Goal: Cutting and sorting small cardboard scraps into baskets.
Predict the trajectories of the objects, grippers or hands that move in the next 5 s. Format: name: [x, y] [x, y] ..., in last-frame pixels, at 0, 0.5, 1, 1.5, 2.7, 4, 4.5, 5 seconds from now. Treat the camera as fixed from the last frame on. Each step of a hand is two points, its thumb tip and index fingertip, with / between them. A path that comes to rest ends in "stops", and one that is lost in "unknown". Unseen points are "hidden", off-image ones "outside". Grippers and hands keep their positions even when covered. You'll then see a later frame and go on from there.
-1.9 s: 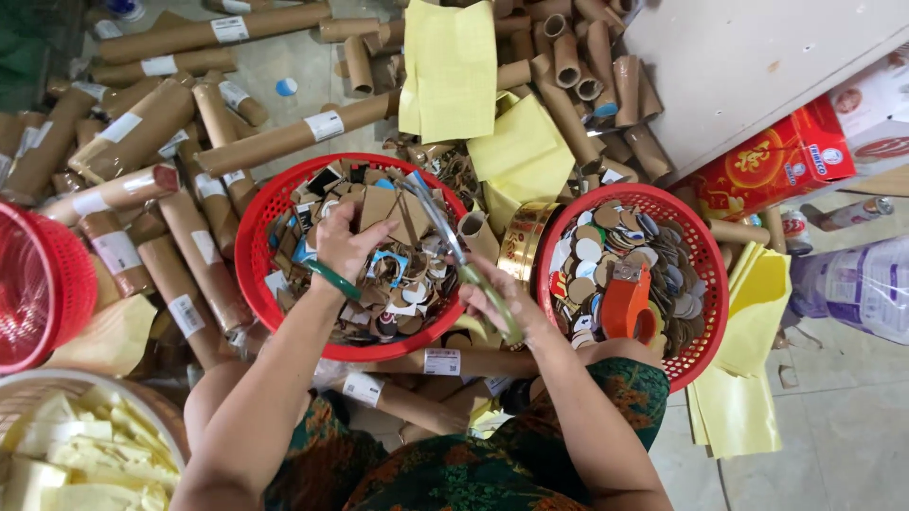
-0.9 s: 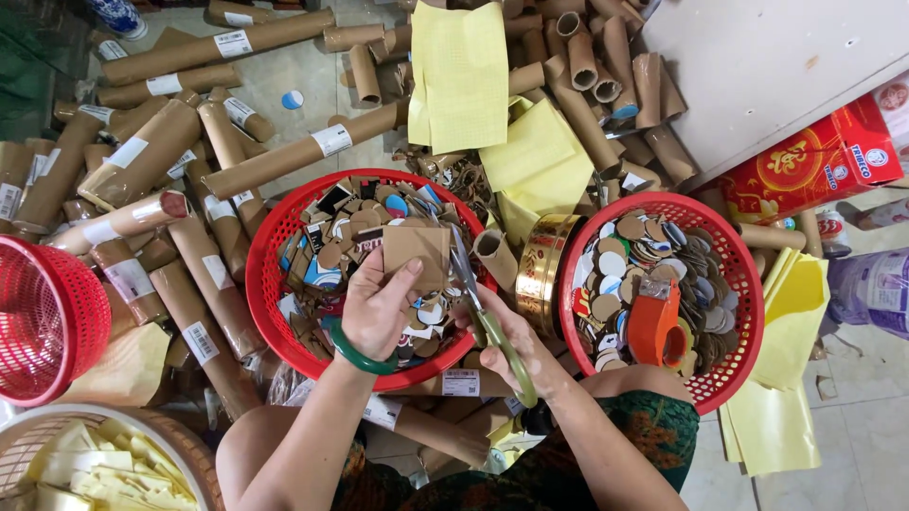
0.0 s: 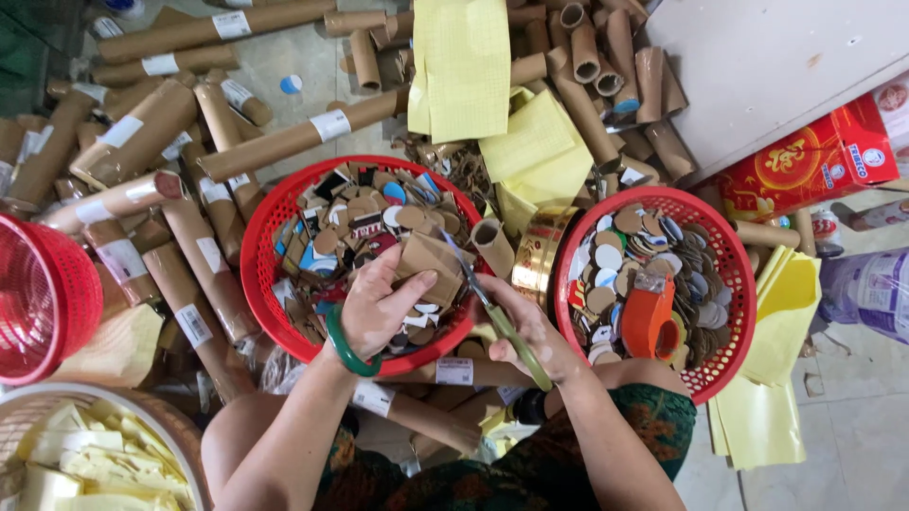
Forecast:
green-handled scissors: [493, 309] [485, 308] [475, 305] [476, 315] [471, 308] [475, 312] [468, 305] [470, 306]
brown cardboard piece: [429, 268] [414, 266] [416, 271] [414, 282] [399, 271] [414, 272] [395, 255] [401, 259]
left hand: [429, 274]/[432, 252] [414, 275]/[410, 243] [428, 272]/[426, 252] [427, 291]/[425, 274] [406, 274]/[404, 251] [425, 285]/[431, 268] [402, 269]/[409, 241] [413, 267]/[414, 247]
right hand: [488, 357]/[472, 281] [493, 351]/[463, 293] [483, 355]/[454, 281] [519, 357]/[454, 291] [490, 360]/[454, 291] [497, 352]/[452, 289] [481, 350]/[451, 299] [484, 352]/[450, 298]

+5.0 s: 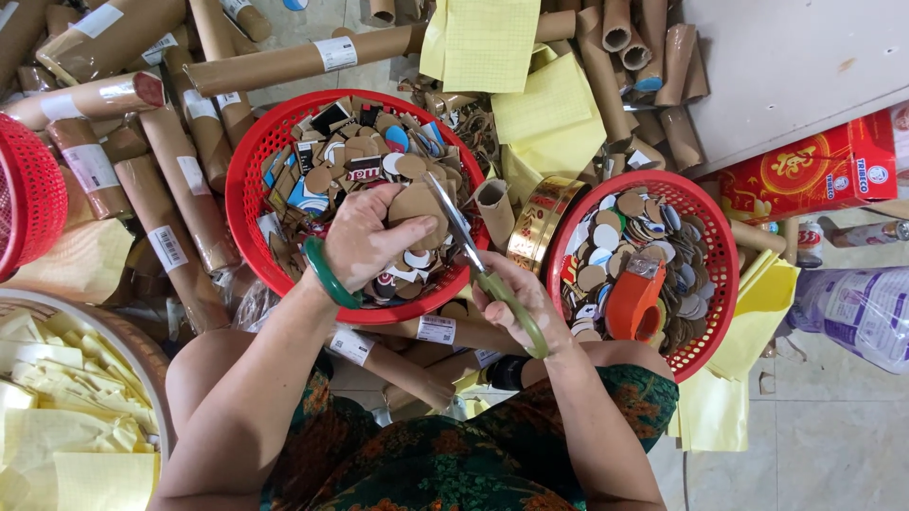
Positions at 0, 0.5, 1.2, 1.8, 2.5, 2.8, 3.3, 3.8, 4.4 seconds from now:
green-handled scissors: [483, 273] [486, 274] [490, 278] [497, 264] [456, 292] [434, 295] [411, 278] [420, 276] [417, 324]
left hand: [430, 224]/[432, 204] [431, 238]/[437, 220] [424, 235]/[427, 223] [414, 224]/[405, 213] [397, 207]/[391, 183] [391, 233]/[388, 211] [405, 238]/[402, 209] [461, 231]/[461, 202] [479, 255]/[502, 259]
right hand: [493, 320]/[462, 262] [499, 322]/[463, 261] [517, 309]/[468, 266] [484, 289]/[487, 268] [436, 295]/[450, 282] [420, 299]/[442, 274] [406, 304]/[422, 269] [415, 298]/[436, 258] [518, 255]/[463, 275]

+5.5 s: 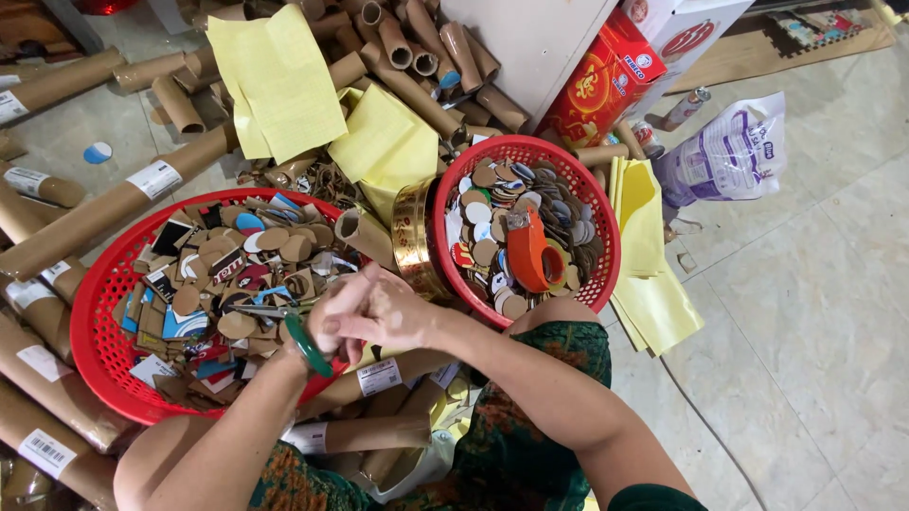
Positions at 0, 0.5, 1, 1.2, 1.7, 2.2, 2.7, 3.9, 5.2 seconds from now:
green-handled scissors: [277, 309] [291, 311] [299, 312] [293, 315] [221, 326] stops
large red basket of cardboard scraps: [223, 304] [223, 304] [223, 304] [223, 304] [235, 299] [236, 330] [265, 317] [231, 308] [231, 308]
cardboard disc with green lettering: hidden hidden hidden hidden hidden hidden hidden [355, 315] [458, 211]
left hand: [376, 273]/[399, 296] [327, 234]/[348, 237] [274, 264]/[271, 265] [260, 273]/[265, 278] [346, 390]/[338, 373] [335, 412]/[328, 413] [280, 413]/[273, 413] [342, 367]/[332, 376] [338, 342]/[333, 328]
right hand: [323, 330]/[333, 333] [328, 284]/[328, 268] [326, 323]/[322, 302] [325, 323]/[326, 294] [335, 362]/[328, 328] [324, 393]/[335, 359] [303, 397]/[308, 381] [368, 319]/[364, 312] [361, 313]/[361, 288]

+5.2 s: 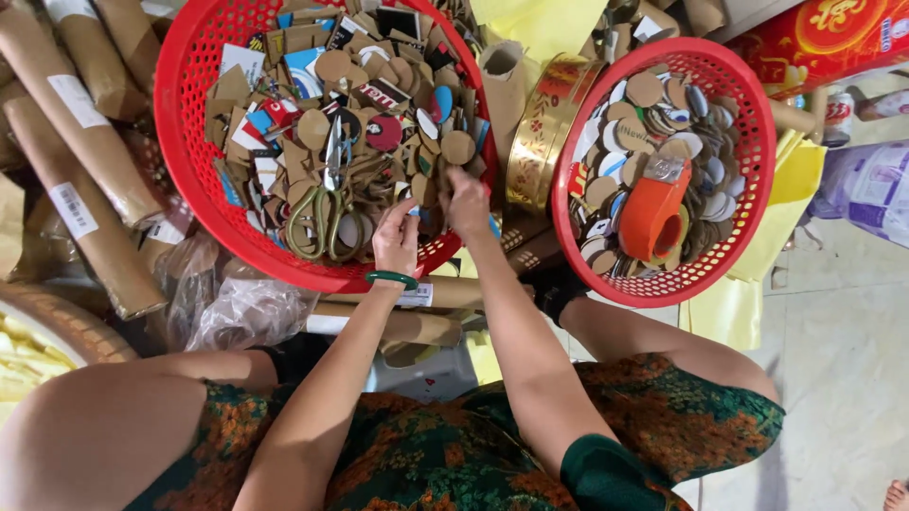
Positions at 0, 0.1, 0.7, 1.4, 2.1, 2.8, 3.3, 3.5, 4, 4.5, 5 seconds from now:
brown cardboard disc: hidden hidden hidden [347, 184] [362, 189] [384, 181] [572, 148] hidden hidden hidden hidden
small bunch of brown cardboard discs: [457, 148] [457, 148] [452, 152] [450, 130] [421, 162] [449, 161] [586, 136] [635, 149] hidden hidden hidden
small bunch of brown cardboard discs: hidden hidden hidden hidden hidden hidden hidden hidden hidden [413, 131] [437, 128]
left hand: [412, 217]/[413, 199] [422, 211]/[423, 193] [419, 235]/[409, 198] [331, 169]/[315, 161] [344, 178]/[344, 179] [364, 178]/[362, 179] [369, 180]/[373, 181] [360, 179]/[362, 177] [343, 192]/[331, 181] [386, 214]/[363, 193] [348, 183]/[352, 182]
right hand: [443, 191]/[454, 163] [442, 198]/[448, 182] [455, 165]/[461, 135] [460, 139]/[462, 126] [429, 179]/[443, 167] [451, 182]/[452, 172] [566, 170]/[565, 174] [482, 177]/[488, 160] [426, 179]/[427, 171] [416, 136]/[425, 135] [434, 138]/[438, 137]

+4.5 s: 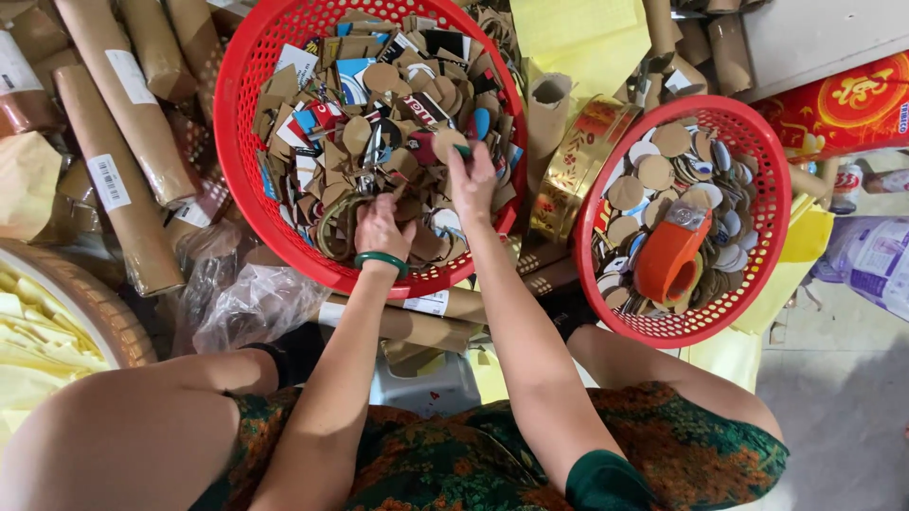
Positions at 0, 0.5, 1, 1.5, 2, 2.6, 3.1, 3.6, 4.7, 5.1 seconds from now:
green-handled scissors: [366, 177] [366, 177] [366, 177] [366, 177] [366, 177] [366, 177] [366, 177] [391, 195] [368, 99] [368, 99]
brown cardboard disc: hidden [396, 185] [468, 191] [661, 217] [661, 217] [661, 217] hidden hidden hidden hidden
small bunch of brown cardboard discs: [450, 146] [475, 146] [495, 190] [679, 187] [679, 187] [679, 187] hidden hidden hidden hidden
brown cardboard disc: [357, 135] [357, 135] [357, 135] [370, 136] [393, 140] [502, 173] [672, 188] stops
brown cardboard disc: hidden hidden hidden hidden [452, 144] [515, 180] hidden hidden hidden hidden
left hand: [411, 221]/[392, 198] [381, 188]/[384, 187] [387, 172]/[394, 167] [365, 152]/[356, 132] [381, 148]/[373, 142] [395, 174]/[399, 167] [375, 224]/[371, 182] [384, 230]/[345, 184] [374, 211]/[362, 196] [381, 207]/[371, 206]
right hand: [452, 151]/[460, 151] [469, 155]/[473, 154] [482, 199]/[491, 186] [485, 149]/[487, 134] [455, 148]/[457, 144] [509, 188]/[525, 174] [515, 194]/[506, 181] [429, 222]/[463, 173] [421, 213]/[423, 206] [420, 237]/[416, 216]

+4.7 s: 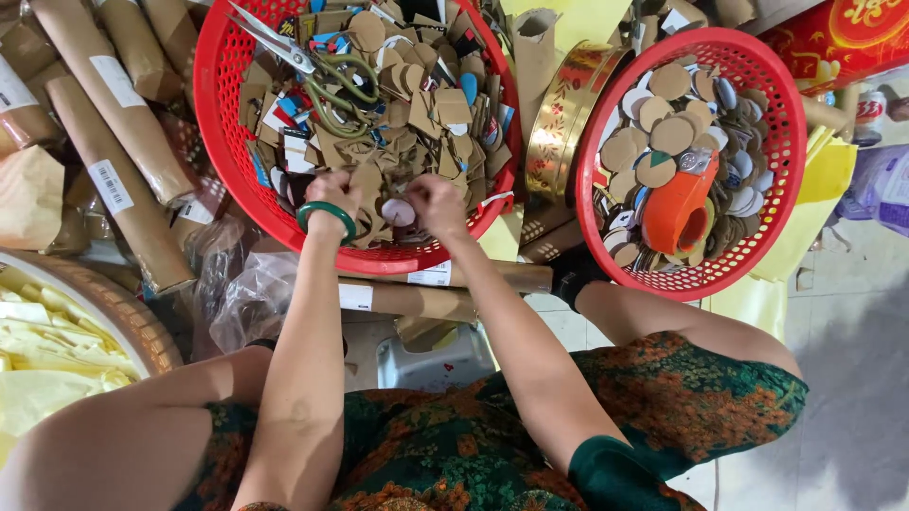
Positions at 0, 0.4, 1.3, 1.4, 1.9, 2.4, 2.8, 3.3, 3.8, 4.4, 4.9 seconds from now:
large red basket of cardboard scraps: [358, 121] [358, 121] [358, 121] [358, 121] [358, 121] [343, 115] [332, 123] [327, 125] [326, 139] stops
white cardboard disc: [399, 212] [398, 216] [458, 162] [439, 169] [531, 161] hidden hidden hidden hidden hidden hidden
brown cardboard disc: [365, 180] [373, 193] [401, 158] [411, 159] [499, 174] [631, 123] stops
left hand: [363, 195]/[350, 181] [370, 190]/[360, 190] [389, 159]/[390, 153] [405, 169]/[407, 162] [454, 202]/[442, 185] [458, 243]/[462, 221] [388, 264]/[381, 260] [380, 213]/[366, 213] [391, 229]/[351, 162] [376, 204]/[354, 168] [390, 224]/[352, 168]
right hand: [408, 193]/[410, 186] [410, 218]/[403, 197] [470, 174]/[468, 172] [457, 180]/[454, 175] [513, 171]/[528, 159] [583, 163]/[579, 157] [454, 207]/[478, 181] [548, 162]/[550, 151] [403, 216]/[420, 173] [451, 167]/[450, 158] [421, 213]/[418, 184]

